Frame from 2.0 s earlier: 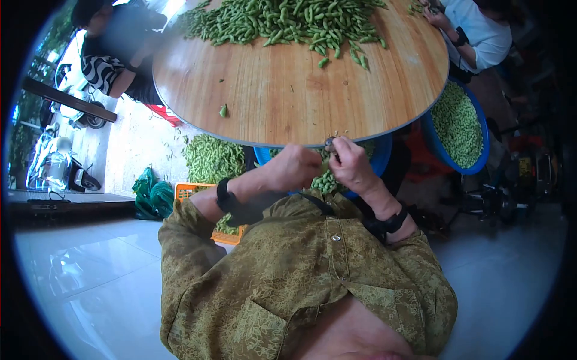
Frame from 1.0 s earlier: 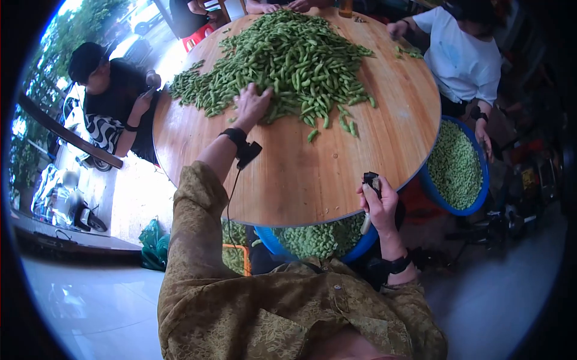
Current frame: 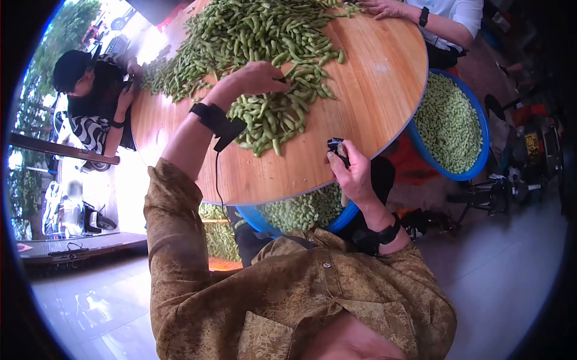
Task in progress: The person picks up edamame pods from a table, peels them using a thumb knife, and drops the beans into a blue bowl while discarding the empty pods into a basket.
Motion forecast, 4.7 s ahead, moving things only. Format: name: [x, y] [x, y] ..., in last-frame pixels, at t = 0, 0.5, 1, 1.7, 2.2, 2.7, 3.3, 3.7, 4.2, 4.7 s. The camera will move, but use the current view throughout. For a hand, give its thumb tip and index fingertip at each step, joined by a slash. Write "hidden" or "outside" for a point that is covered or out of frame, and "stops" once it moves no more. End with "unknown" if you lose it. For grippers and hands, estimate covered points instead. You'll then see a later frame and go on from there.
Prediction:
small knife with white handle: [343, 173] [343, 173] [339, 182] [305, 213] [304, 217] [298, 228] [292, 233] [297, 234] [302, 230] [294, 213]
bunch of green edamame pods: [275, 108] [272, 112] [256, 112] stops
green edamame pod: hidden hidden hidden [261, 161] [269, 162] [277, 182] [272, 191] [275, 187] [281, 190] [282, 205]
left hand: [288, 92]/[287, 80] [302, 109]/[307, 94] [276, 170]/[271, 164] [257, 164]/[255, 157] [268, 172]/[264, 158] [273, 194]/[276, 187] [269, 200]/[270, 192] [269, 196]/[269, 190] [269, 193]/[274, 199] [278, 214]/[276, 206]
right hand: [330, 156]/[330, 148] [331, 153]/[331, 147] [332, 154]/[328, 148] [292, 180]/[285, 172] [293, 184]/[285, 172] [285, 192]/[275, 183] [279, 200]/[270, 196] [285, 194]/[272, 186] [281, 204]/[279, 192] [288, 207]/[286, 197]

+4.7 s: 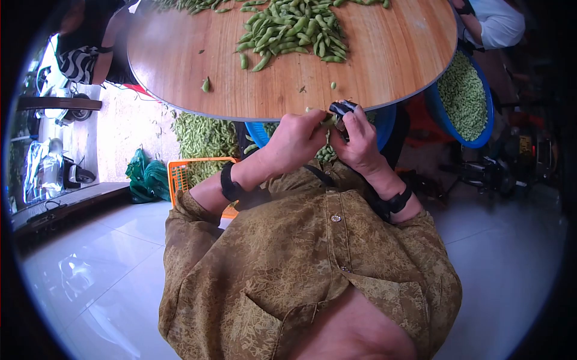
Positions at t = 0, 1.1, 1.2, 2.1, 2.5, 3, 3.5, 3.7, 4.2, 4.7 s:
small knife with white handle: [343, 130] [354, 123] [358, 133] [318, 151] [315, 153] [319, 156] [318, 157] [314, 159] [318, 158] [323, 142]
left hand: [324, 130]/[322, 121] [248, 117]/[241, 117] [249, 143]/[246, 141] [261, 192]/[265, 187] [260, 193]/[260, 189] [261, 160]/[257, 154] [279, 171]/[285, 156] [277, 169]/[282, 158] [273, 175]/[269, 155] [282, 141]/[278, 134]
right hand: [335, 124]/[338, 110] [314, 125]/[314, 120] [323, 138]/[322, 132] [316, 156]/[322, 148] [313, 161]/[318, 152] [315, 162]/[318, 153] [317, 164]/[321, 155] [313, 165]/[318, 157] [316, 165]/[322, 157] [319, 147]/[320, 139]

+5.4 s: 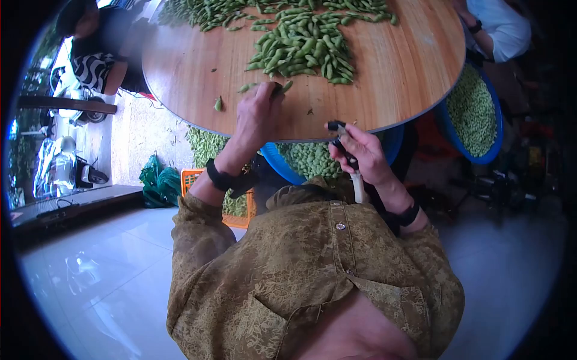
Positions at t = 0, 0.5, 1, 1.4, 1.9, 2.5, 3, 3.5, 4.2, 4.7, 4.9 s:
small knife with white handle: [354, 169] [352, 171] [353, 170] [363, 175] [359, 179] [360, 148] [346, 155] [357, 173] stops
green edamame pod: [285, 87] [330, 121] [333, 124] [345, 126] [348, 122] [346, 137] hidden hidden hidden hidden hidden
green edamame pod: [246, 88] [246, 88] [246, 88] [246, 88] [246, 88] [246, 88] [246, 88] [297, 104] [336, 122] stops
left hand: [280, 101]/[278, 93] [325, 130]/[325, 129] [325, 133]/[326, 129] [334, 137]/[335, 138] [337, 133]/[338, 127] [340, 147]/[339, 142] [237, 147]/[240, 142] [284, 109]/[283, 105] [327, 127]/[330, 127] [326, 131]/[329, 129] [327, 128]/[331, 124]
right hand: [345, 135]/[328, 128] [344, 132]/[329, 125] [347, 133]/[330, 124] [360, 130]/[341, 125] [359, 132]/[346, 129] [349, 144]/[355, 134] [338, 158]/[351, 154] [350, 139]/[337, 121] [344, 137]/[334, 124] [344, 137]/[331, 128] [349, 132]/[334, 121]

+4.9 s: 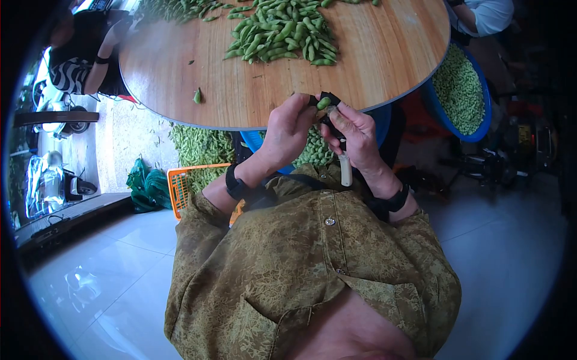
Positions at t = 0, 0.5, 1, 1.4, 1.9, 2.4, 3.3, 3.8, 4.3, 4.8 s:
small knife with white handle: [343, 153] [357, 160] [352, 161] [355, 162] [355, 154] [359, 153] [350, 147] [344, 148] [350, 157] [358, 162]
green edamame pod: [324, 103] [338, 118] [339, 110] [342, 112] [342, 114] [351, 120] [184, 110] stops
green edamame pod: hidden hidden hidden hidden hidden hidden [249, 42] [319, 93] [328, 102] [334, 115]
left hand: [312, 110]/[316, 106] [326, 110]/[330, 117] [330, 117]/[328, 108] [329, 118]/[329, 109] [331, 123]/[328, 115] [329, 134]/[342, 123] [255, 49]/[246, 43] [305, 104]/[306, 95] [317, 116]/[322, 105] [316, 122]/[323, 113]
right hand: [336, 112]/[320, 102] [357, 121]/[333, 114] [351, 116]/[336, 114] [348, 123]/[338, 122] [344, 126]/[344, 126] [349, 122]/[345, 116] [336, 126]/[326, 114] [338, 99]/[319, 93] [347, 112]/[325, 103] [350, 119]/[329, 111]

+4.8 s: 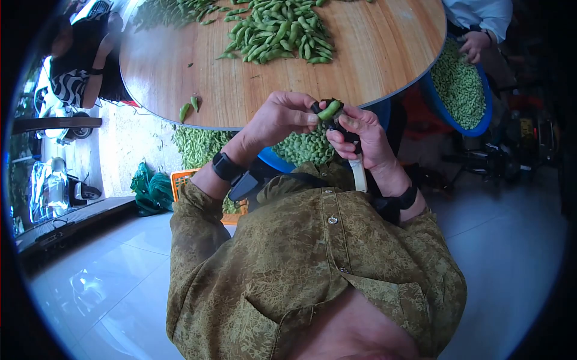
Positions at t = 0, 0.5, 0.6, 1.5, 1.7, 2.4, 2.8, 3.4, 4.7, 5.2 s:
small knife with white handle: [355, 157] [352, 159] [355, 159] [335, 151] [334, 149] [333, 141] [339, 137] [375, 130] [363, 130] [357, 133]
green edamame pod: [330, 111] [333, 105] [334, 107] [329, 153] [327, 151] [319, 143] hidden hidden hidden hidden
left hand: [313, 119]/[320, 110] [323, 118]/[321, 108] [327, 118]/[323, 117] [328, 157]/[322, 164] [322, 152]/[322, 159] [320, 150]/[316, 139] [229, 149]/[230, 137] [333, 163]/[340, 159] [275, 150]/[289, 144] [272, 120]/[285, 113]
right hand: [346, 115]/[325, 108] [345, 110]/[327, 103] [347, 115]/[330, 107] [336, 154]/[339, 148] [334, 153]/[336, 147] [332, 143]/[333, 138] [331, 140]/[332, 137] [363, 127]/[368, 125] [350, 128]/[354, 128] [345, 130]/[351, 131]

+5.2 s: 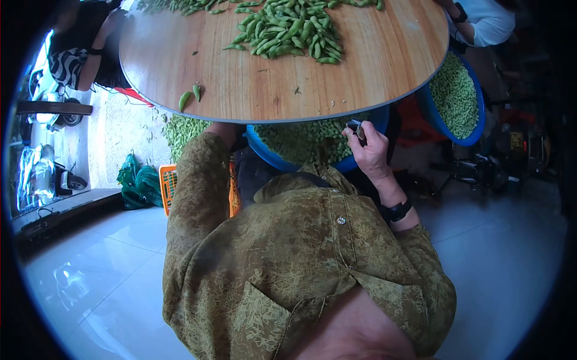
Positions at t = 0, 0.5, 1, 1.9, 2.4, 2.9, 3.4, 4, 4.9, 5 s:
small knife with white handle: [361, 134] [354, 133] [349, 146] [347, 155] [347, 154] [356, 161] [350, 160] [344, 123] [339, 129] [334, 131]
green edamame pod: hidden hidden hidden [320, 102] [325, 106] [332, 121] [327, 108] [328, 116] [324, 123] [323, 128]
left hand: [272, 117]/[286, 110] [275, 119]/[289, 112] [248, 81]/[255, 71] [313, 109]/[315, 109] [316, 116]/[318, 112] [319, 117]/[324, 123] [321, 122]/[321, 113] [327, 129]/[324, 123] [320, 133]/[319, 130] [320, 136]/[320, 132]
right hand: [349, 131]/[354, 132] [339, 130]/[346, 130] [357, 106]/[337, 105] [338, 114]/[320, 107] [338, 116]/[322, 103] [352, 123]/[331, 120] [344, 114]/[329, 112] [334, 123]/[341, 113] [335, 131]/[339, 124] [333, 134]/[338, 127]

